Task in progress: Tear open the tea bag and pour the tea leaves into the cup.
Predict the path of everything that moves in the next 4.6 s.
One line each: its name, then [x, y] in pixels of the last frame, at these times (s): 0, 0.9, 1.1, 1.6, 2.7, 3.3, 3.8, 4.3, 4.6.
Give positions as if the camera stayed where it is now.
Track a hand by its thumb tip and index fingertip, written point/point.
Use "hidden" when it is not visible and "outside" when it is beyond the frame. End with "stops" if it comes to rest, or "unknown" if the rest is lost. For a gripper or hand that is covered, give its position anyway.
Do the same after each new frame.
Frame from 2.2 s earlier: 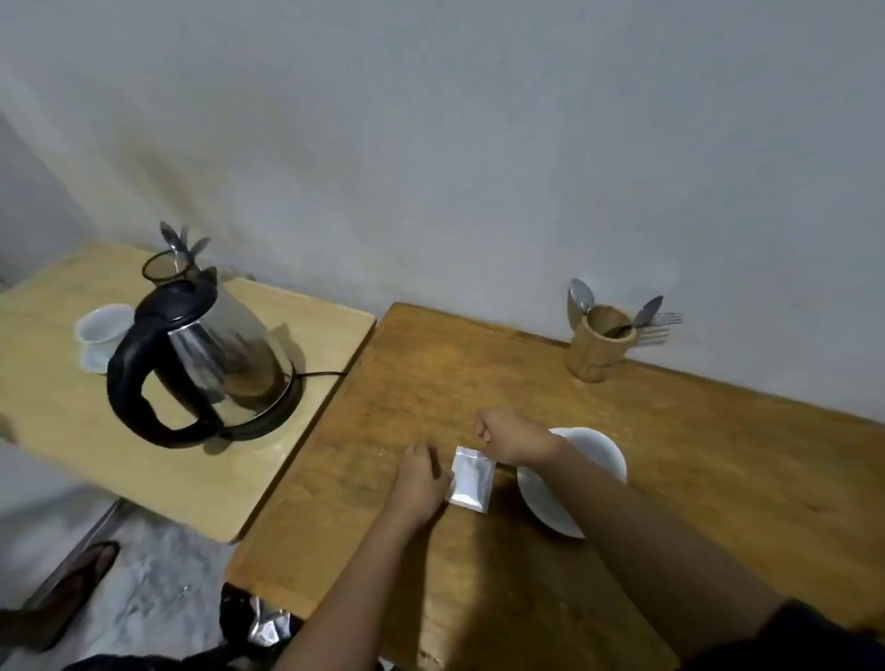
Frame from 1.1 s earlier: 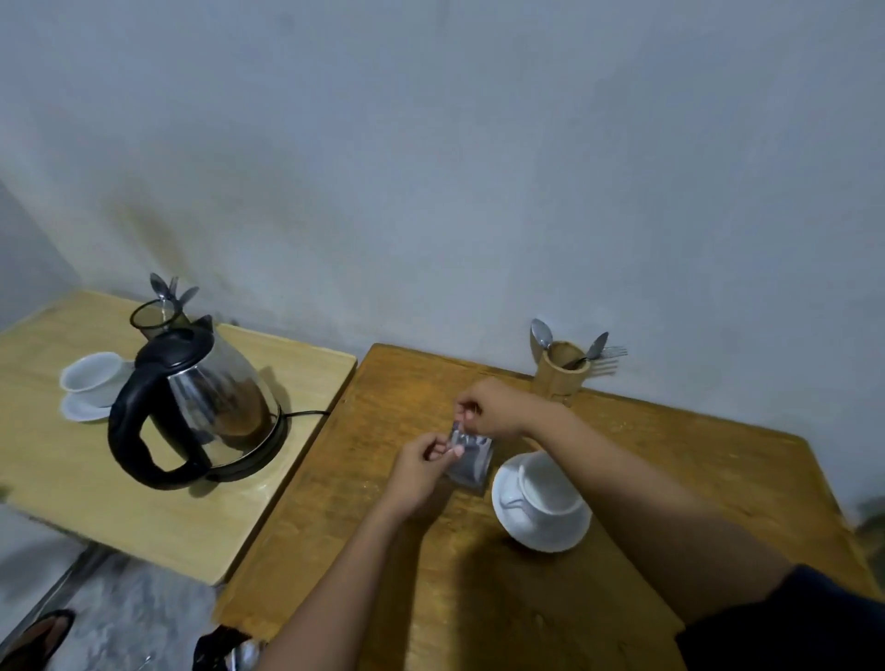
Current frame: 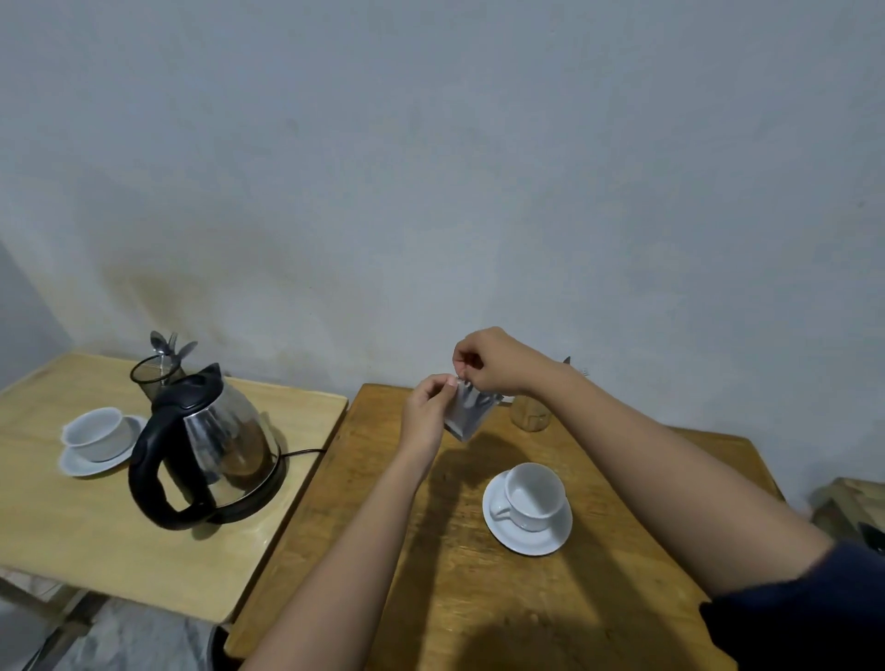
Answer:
silver foil tea sachet: [469, 411] [378, 415] [369, 414] [354, 408] [482, 425] [563, 446] [562, 476] [546, 477] [537, 471]
narrow silver foil strip: hidden [389, 401] [379, 401] [416, 486] [429, 555] stops
left hand: [452, 379]/[463, 383] [369, 394]/[375, 402] [359, 392]/[367, 404] [337, 394]/[343, 395] [468, 406]/[475, 407] [544, 439]/[545, 435] [553, 465]/[562, 450] [528, 475]/[535, 479] [522, 477]/[519, 477]
right hand: [471, 371]/[464, 380] [405, 410]/[405, 417] [393, 412]/[394, 420] [434, 463]/[419, 469] [489, 438]/[490, 438] [563, 455]/[572, 450] [568, 478]/[572, 467] [555, 473]/[541, 467] [545, 470]/[538, 462]

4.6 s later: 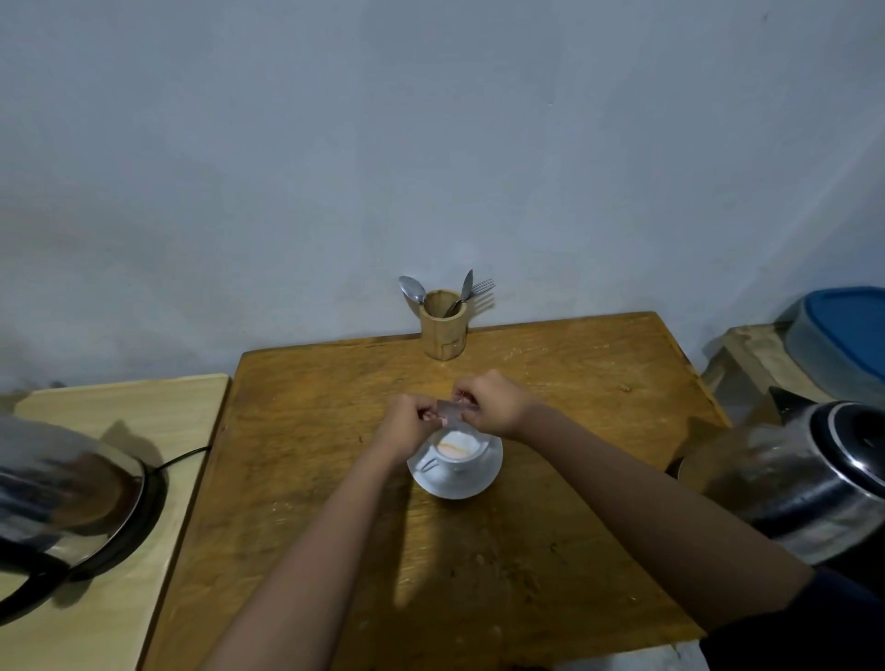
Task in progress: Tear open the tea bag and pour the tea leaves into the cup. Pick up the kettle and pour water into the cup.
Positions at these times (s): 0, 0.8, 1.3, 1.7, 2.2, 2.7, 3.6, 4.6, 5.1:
silver foil tea sachet: [455, 415] [456, 417] [458, 414] [457, 413] [422, 415] [358, 521] [360, 544] [337, 532] [337, 532]
steel electric kettle with black handle: [791, 484] [791, 484] [791, 484] [791, 484] [791, 484] [791, 484] [791, 484] [791, 484] [815, 509]
left hand: [441, 423]/[435, 429] [444, 416]/[446, 411] [448, 413]/[449, 409] [450, 415]/[450, 413] [412, 417]/[413, 425] [350, 524]/[348, 528] [342, 540]/[340, 512] [430, 456]/[431, 450] [430, 452]/[434, 454]
right hand: [463, 412]/[455, 404] [472, 409]/[470, 416] [470, 413]/[473, 419] [473, 406]/[478, 417] [437, 408]/[434, 410] [379, 512]/[374, 502] [368, 532]/[361, 517] outside outside

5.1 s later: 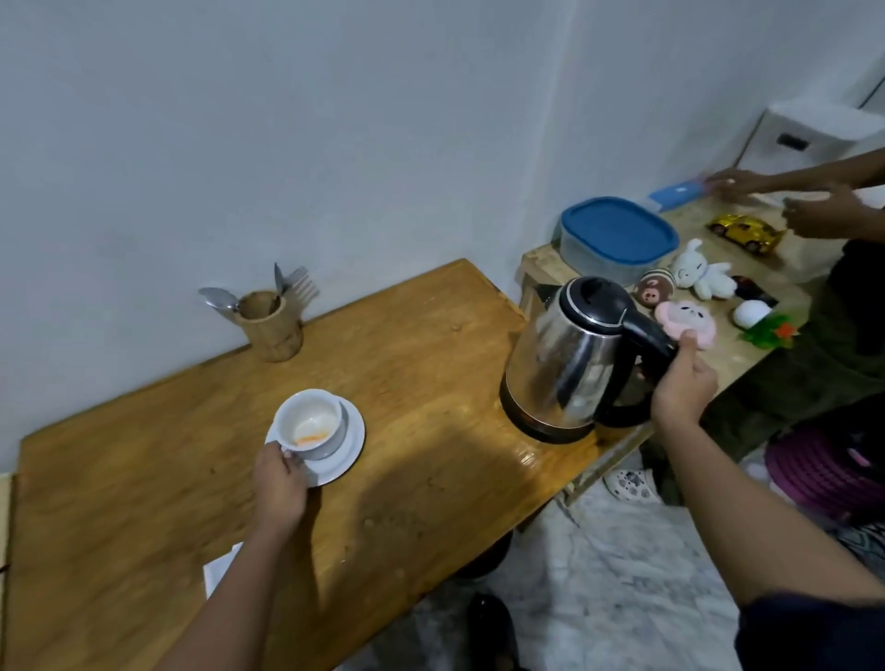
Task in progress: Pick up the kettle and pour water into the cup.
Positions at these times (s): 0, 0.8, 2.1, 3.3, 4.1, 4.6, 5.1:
steel electric kettle with black handle: [574, 360] [568, 359] [385, 358] stops
left hand: [287, 448]/[294, 449] [286, 456]/[286, 442] [276, 452]/[283, 455] stops
right hand: [692, 333]/[652, 358] [683, 337]/[648, 359] [368, 265]/[393, 291] [341, 283]/[369, 305] stops

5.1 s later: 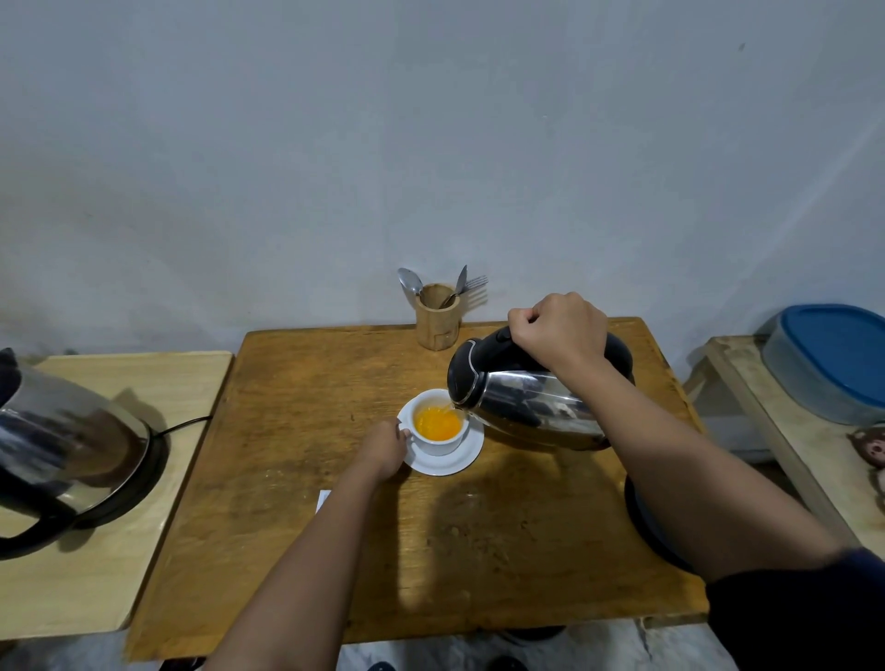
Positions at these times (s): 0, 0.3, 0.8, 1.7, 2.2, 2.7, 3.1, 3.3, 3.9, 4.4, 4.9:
steel electric kettle with black handle: [532, 392] [533, 395] [533, 393] [531, 397] [531, 399] [533, 401] [532, 402] [534, 402] [538, 409] [557, 413] [694, 446]
right hand: [524, 307]/[542, 340] [526, 309]/[544, 341] [527, 308]/[545, 340] [526, 314]/[543, 346] [528, 316]/[545, 349] [525, 320]/[543, 353] [525, 321]/[541, 354] [525, 321]/[541, 355] [547, 320]/[560, 355] [652, 334]/[637, 368] [861, 446]/[819, 459]

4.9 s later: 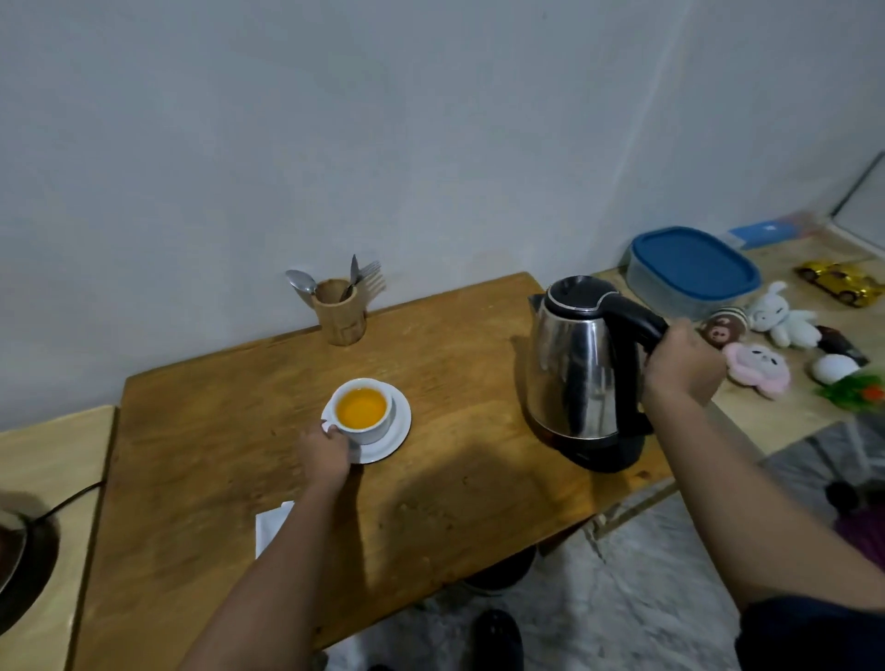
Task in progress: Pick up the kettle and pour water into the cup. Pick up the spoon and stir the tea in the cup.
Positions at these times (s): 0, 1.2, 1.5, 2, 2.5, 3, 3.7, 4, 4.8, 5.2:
steel electric kettle with black handle: [581, 364] [616, 382] [619, 380] [624, 382] [625, 388] [625, 389] [615, 374] stops
right hand: [689, 326]/[668, 346] [751, 373]/[720, 385] [750, 374]/[726, 380] [754, 376]/[733, 390] [765, 400]/[729, 411] [754, 400]/[721, 405] [655, 328]/[652, 311] [477, 288]/[464, 282] [327, 291]/[337, 299] [328, 289]/[334, 289]

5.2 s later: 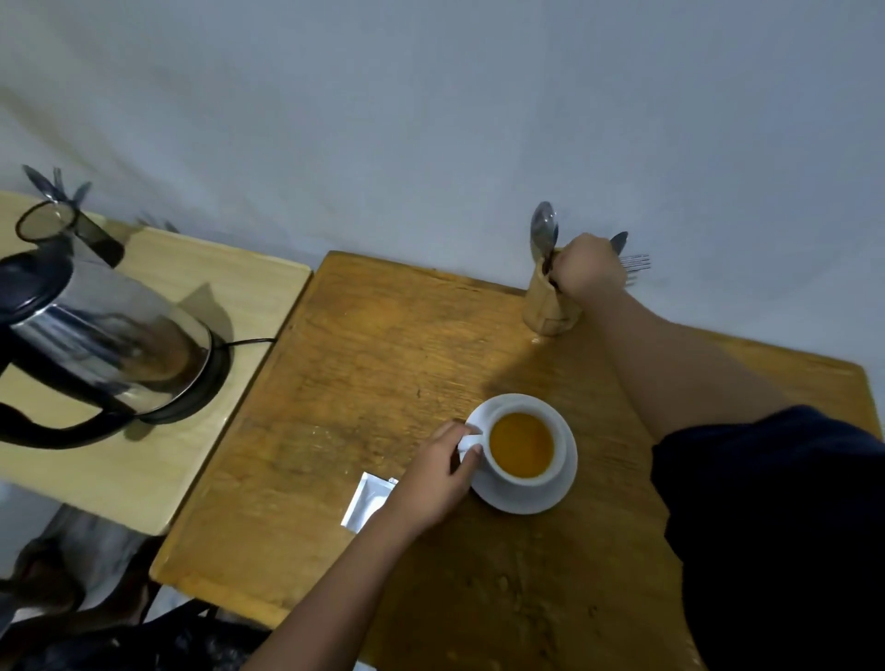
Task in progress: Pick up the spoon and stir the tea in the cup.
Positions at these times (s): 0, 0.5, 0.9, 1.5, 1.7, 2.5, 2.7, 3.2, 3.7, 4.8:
metal spoon: [549, 242] [564, 230] [580, 403] [549, 442] [536, 437] [539, 455] [536, 445] [530, 453] [515, 472] [514, 463]
left hand: [480, 439]/[484, 425] [482, 444]/[489, 435] [482, 442]/[489, 438] [480, 445]/[491, 448] [480, 445]/[491, 449] [479, 443]/[489, 439] [480, 443]/[490, 439] [479, 443]/[489, 440] stops
right hand: [561, 264]/[567, 264] [577, 253]/[575, 262] [617, 418]/[619, 430] [567, 425]/[563, 416] [550, 407]/[545, 403] [571, 405]/[565, 414] [576, 403]/[572, 414] [548, 420]/[548, 429] [521, 452]/[521, 464] [512, 445]/[514, 451]

